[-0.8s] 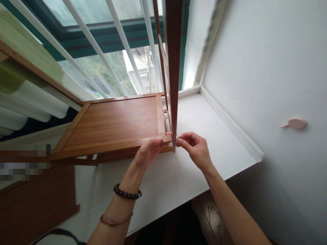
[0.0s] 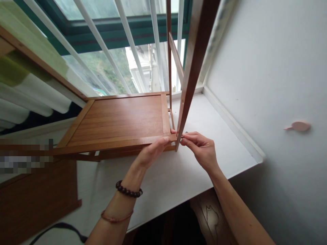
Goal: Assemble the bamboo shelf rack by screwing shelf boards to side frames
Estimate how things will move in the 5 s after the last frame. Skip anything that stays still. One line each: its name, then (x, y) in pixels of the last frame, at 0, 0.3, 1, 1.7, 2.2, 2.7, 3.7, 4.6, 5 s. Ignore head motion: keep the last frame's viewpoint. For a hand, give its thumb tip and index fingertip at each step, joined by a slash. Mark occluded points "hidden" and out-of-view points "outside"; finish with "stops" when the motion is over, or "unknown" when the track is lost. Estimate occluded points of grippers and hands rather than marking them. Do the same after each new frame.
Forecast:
L-shaped hex key: (186, 133) (186, 133) (186, 133) (186, 133) (186, 133) (189, 136) (194, 133) (190, 138) (199, 138)
right hand: (184, 141)/(182, 136) (184, 144)/(180, 136) (185, 140)/(182, 139) (184, 142)/(180, 139) (191, 142)/(195, 132) (189, 135)/(187, 136) (201, 133)/(200, 131) (196, 140)/(197, 139) (203, 136)/(199, 134)

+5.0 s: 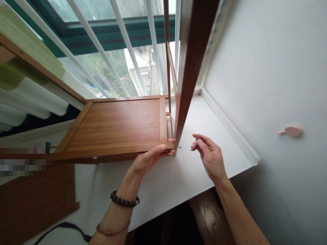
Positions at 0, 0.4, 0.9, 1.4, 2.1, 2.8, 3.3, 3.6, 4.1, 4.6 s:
L-shaped hex key: (195, 144) (189, 148) (185, 147) (185, 147) (194, 147) (202, 146) (188, 148) (184, 147) stops
left hand: (165, 146)/(174, 142) (165, 147)/(174, 143) (163, 149)/(174, 147) (166, 149)/(180, 150) (165, 148)/(176, 148) stops
right hand: (199, 141)/(195, 139) (186, 148)/(183, 146) (181, 145)/(179, 149) (181, 145)/(181, 149) (184, 141)/(183, 149) (202, 138)/(196, 147) (189, 146)/(186, 158) (187, 145)/(188, 158) (187, 148)/(186, 160) (186, 148)/(187, 162)

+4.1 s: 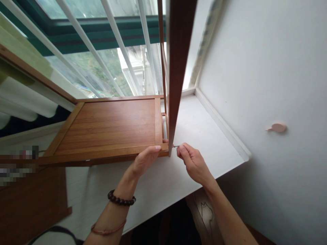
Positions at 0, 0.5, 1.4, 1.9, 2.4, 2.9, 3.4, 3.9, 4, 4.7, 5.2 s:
L-shaped hex key: (177, 146) (178, 147) (177, 148) (178, 148) (183, 154) (183, 154) (178, 148) (180, 148) (178, 147) (177, 145) (180, 152)
right hand: (181, 147)/(181, 158) (181, 147)/(182, 160) (179, 146)/(181, 158) (180, 149)/(179, 160) (178, 146)/(178, 157) (185, 150)/(179, 149) (179, 141)/(177, 140) (180, 149)/(176, 143) (180, 149)/(177, 147) (177, 138)/(176, 135) (181, 160)/(177, 163)

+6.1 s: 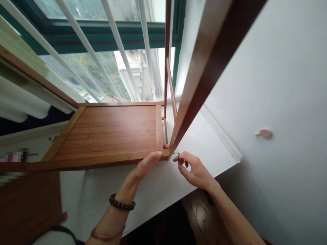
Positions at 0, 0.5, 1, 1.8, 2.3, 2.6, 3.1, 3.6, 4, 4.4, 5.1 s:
bamboo shelf board: (113, 131) (113, 132) (113, 132) (112, 132) (113, 131) (113, 131) (112, 133) (112, 131) (108, 132) (107, 135) (106, 135)
L-shaped hex key: (178, 156) (179, 146) (178, 158) (178, 158) (178, 148) (176, 150) (176, 154) (177, 154) (175, 153) (175, 156) (178, 161)
left hand: (161, 153)/(171, 152) (161, 152)/(172, 152) (161, 152)/(171, 152) (161, 152)/(170, 152) (161, 153)/(170, 152) (161, 152)/(172, 151) (160, 152)/(171, 152) (159, 152)/(168, 153) (158, 160)/(162, 144) (160, 151)/(173, 145) (169, 156)/(166, 160)
right hand: (182, 166)/(175, 163) (184, 148)/(175, 154) (182, 164)/(176, 172) (183, 167)/(176, 173) (180, 150)/(183, 157) (171, 140)/(180, 152) (177, 155)/(176, 159) (178, 153)/(175, 173) (177, 150)/(174, 167) (174, 148)/(173, 168) (177, 167)/(172, 152)

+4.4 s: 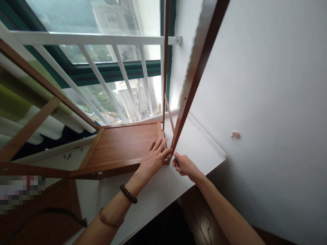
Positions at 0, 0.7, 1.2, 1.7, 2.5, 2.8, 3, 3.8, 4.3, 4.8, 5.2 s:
left hand: (163, 155)/(172, 149) (170, 157)/(168, 161) (171, 158)/(169, 160) (166, 159)/(170, 152) (165, 150)/(175, 153) (165, 150)/(175, 154) stops
right hand: (174, 152)/(174, 166) (177, 165)/(172, 155) (177, 164)/(171, 156) (179, 159)/(176, 161) (175, 154)/(178, 166) (174, 154)/(178, 163) (173, 153)/(179, 166) (176, 165)/(171, 154) (172, 165)/(175, 158) (173, 159)/(174, 157) (178, 162)/(171, 154)

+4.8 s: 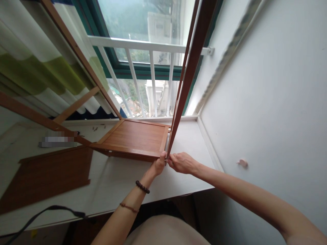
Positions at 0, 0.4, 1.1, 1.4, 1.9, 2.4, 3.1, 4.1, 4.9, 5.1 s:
left hand: (165, 152)/(171, 159) (165, 152)/(172, 159) (166, 152)/(172, 163) (166, 151)/(172, 162) (159, 150)/(163, 151) (159, 151)/(160, 149) (159, 150)/(161, 147) (160, 150)/(163, 146) (159, 151)/(164, 150) (159, 152)/(164, 152)
right hand: (167, 162)/(170, 160) (171, 166)/(168, 157) (174, 154)/(170, 166) (173, 153)/(169, 164) (173, 158)/(169, 157) (175, 149)/(172, 160) (169, 161)/(173, 163) (170, 164)/(169, 161) (170, 161)/(169, 165) (172, 160)/(169, 165)

